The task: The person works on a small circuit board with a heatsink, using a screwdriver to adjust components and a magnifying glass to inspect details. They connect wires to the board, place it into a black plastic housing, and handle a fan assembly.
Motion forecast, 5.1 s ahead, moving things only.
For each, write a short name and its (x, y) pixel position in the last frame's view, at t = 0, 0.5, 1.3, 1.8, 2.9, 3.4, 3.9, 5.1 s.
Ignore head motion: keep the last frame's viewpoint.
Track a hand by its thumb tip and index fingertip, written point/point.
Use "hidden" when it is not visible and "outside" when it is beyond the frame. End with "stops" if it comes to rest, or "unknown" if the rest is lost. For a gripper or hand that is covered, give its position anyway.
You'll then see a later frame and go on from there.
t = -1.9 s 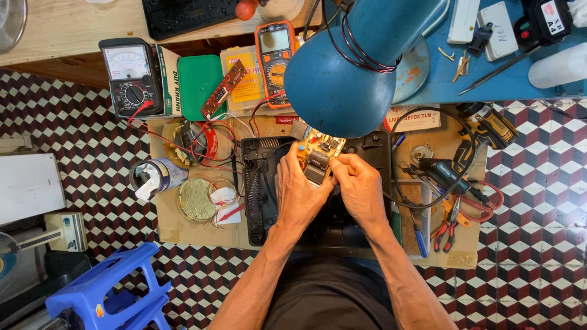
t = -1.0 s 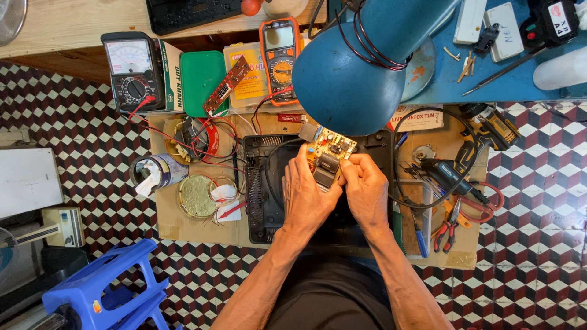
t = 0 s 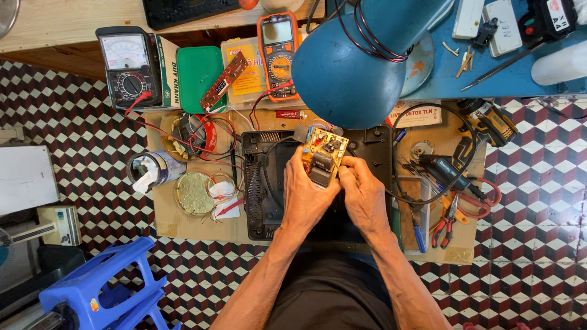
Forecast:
left hand: (341, 177)/(303, 145) (337, 178)/(300, 146) (343, 185)/(302, 148) (345, 182)/(303, 148) (336, 187)/(304, 149) (333, 189)/(307, 149) (330, 189)/(306, 147) (348, 183)/(310, 145)
right hand: (345, 169)/(342, 163) (344, 169)/(340, 163) (342, 169)/(341, 172) (346, 168)/(341, 170) (344, 172)/(345, 177) (347, 174)/(347, 177) (346, 175)/(349, 177) (349, 170)/(344, 167)

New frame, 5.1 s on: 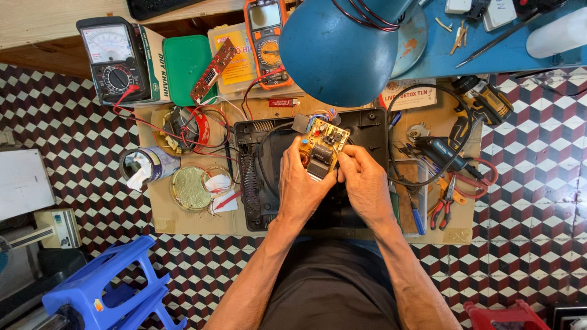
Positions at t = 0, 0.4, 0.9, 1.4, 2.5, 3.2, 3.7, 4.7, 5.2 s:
right hand: (341, 157)/(336, 155) (343, 156)/(339, 155) (343, 154)/(339, 156) (344, 155)/(344, 158) (345, 160)/(348, 158) (338, 160)/(334, 159) stops

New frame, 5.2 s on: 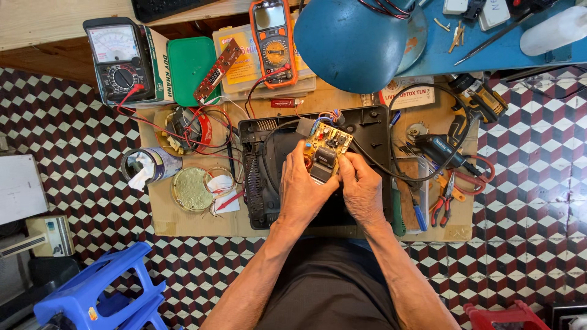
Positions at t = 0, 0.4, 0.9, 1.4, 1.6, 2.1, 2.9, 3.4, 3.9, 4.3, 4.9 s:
yellow circuit board with heatsink: (326, 153) (325, 154) (298, 148) (302, 149) (305, 151) (307, 159) (307, 158) (319, 157) (324, 154) (324, 153) (327, 146)
long metal tweezers: hidden hidden hidden hidden hidden hidden (532, 189) (430, 186) (376, 175) (363, 162) (381, 161)
left hand: (342, 175)/(301, 139) (343, 174)/(301, 139) (315, 168)/(279, 132) (320, 173)/(281, 136) (326, 176)/(284, 138) (330, 182)/(284, 148) (327, 180)/(289, 147) (327, 183)/(293, 143) (331, 179)/(297, 140) (334, 173)/(299, 137) (335, 171)/(304, 128)
right hand: (341, 160)/(336, 160) (342, 161)/(339, 158) (373, 199)/(371, 191) (417, 206)/(423, 197) (431, 198)/(436, 191) (423, 161)/(423, 159) outside (447, 181)/(435, 180) (352, 174)/(360, 162) (341, 162)/(346, 149) (356, 156)/(360, 145)

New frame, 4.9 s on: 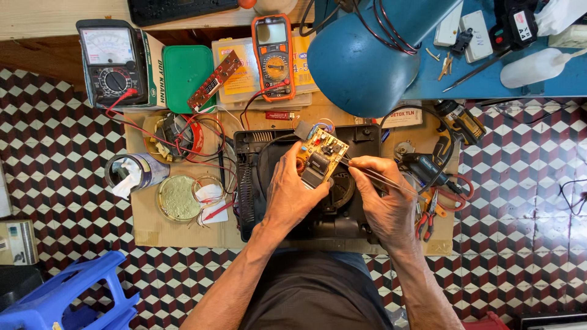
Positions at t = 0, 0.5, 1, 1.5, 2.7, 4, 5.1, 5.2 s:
yellow circuit board with heatsink: (320, 159) (322, 159) (323, 158) (329, 157) (307, 160) (284, 164) hidden hidden
long metal tweezers: (376, 177) (383, 178) (382, 174) (390, 172) (380, 152) (343, 171) hidden hidden
left hand: (327, 184)/(297, 140) (329, 185)/(301, 141) (329, 182)/(303, 138) (338, 176)/(305, 136) (318, 181)/(285, 147) (295, 181)/(264, 159) unknown
right hand: (352, 171)/(357, 161) (348, 168)/(353, 158) (347, 165)/(354, 157) (356, 161)/(358, 162) (355, 144)/(359, 133) (338, 180)/(350, 175) outside outside

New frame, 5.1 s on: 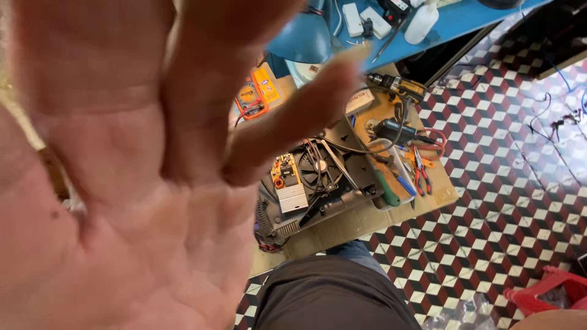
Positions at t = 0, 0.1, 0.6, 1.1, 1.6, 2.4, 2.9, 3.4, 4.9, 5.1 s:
yellow circuit board with heatsink: (288, 181) (288, 181) (288, 181) (288, 181) (288, 181) (247, 196) (260, 190) (270, 184) (274, 125) (270, 125)
long metal tweezers: (336, 162) (336, 162) (336, 162) hidden hidden (316, 175) (322, 172) (328, 186) (343, 92) (342, 103)
left hand: (184, 130)/(168, 43) (221, 84)/(215, 19) (381, 133)/(386, 114) outside (457, 247)/(456, 236) (280, 204)/(265, 203) (289, 201)/(265, 202) (286, 200)/(264, 206) (256, 159)/(289, 142) (254, 157)/(288, 141)
right hand: (531, 213)/(530, 173) (540, 227)/(539, 188) outside outside outside (332, 193)/(341, 191) (330, 183)/(335, 175) (338, 192)/(339, 195) (368, 107)/(370, 118) (372, 114)/(362, 115)

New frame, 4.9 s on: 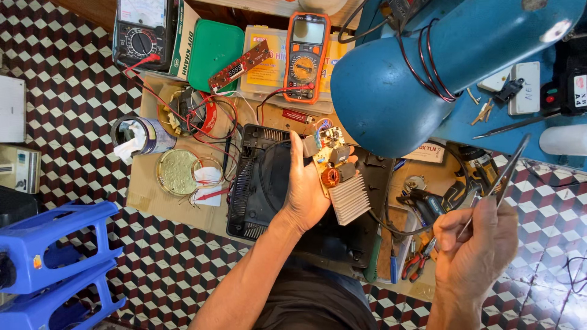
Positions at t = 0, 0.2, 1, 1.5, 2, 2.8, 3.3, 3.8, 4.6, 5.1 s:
yellow circuit board with heatsink: (339, 174) (335, 171) (323, 175) (325, 167) (329, 167) (329, 168) (330, 169) (331, 171) (318, 167) (311, 168)
long metal tweezers: (495, 186) (474, 189) (420, 190) (397, 171) (392, 167) (391, 169) (403, 165) (379, 163) (420, 178) (409, 169)
left hand: (287, 136)/(345, 137) (286, 133)/(345, 136) (291, 125)/(336, 140) (287, 127)/(346, 141) (284, 133)/(342, 145) (284, 134)/(340, 147) (290, 131)/(346, 149) (293, 132)/(344, 147) (275, 126)/(340, 146) (268, 127)/(332, 146)
right hand: (494, 200)/(478, 207) (485, 206)/(468, 187) (400, 172)/(392, 172) (365, 158)/(375, 150) (360, 160)/(369, 146) (363, 162)/(368, 148) (377, 158)/(373, 150) (387, 164)/(377, 159) (407, 173)/(409, 167) (387, 159)/(396, 157)

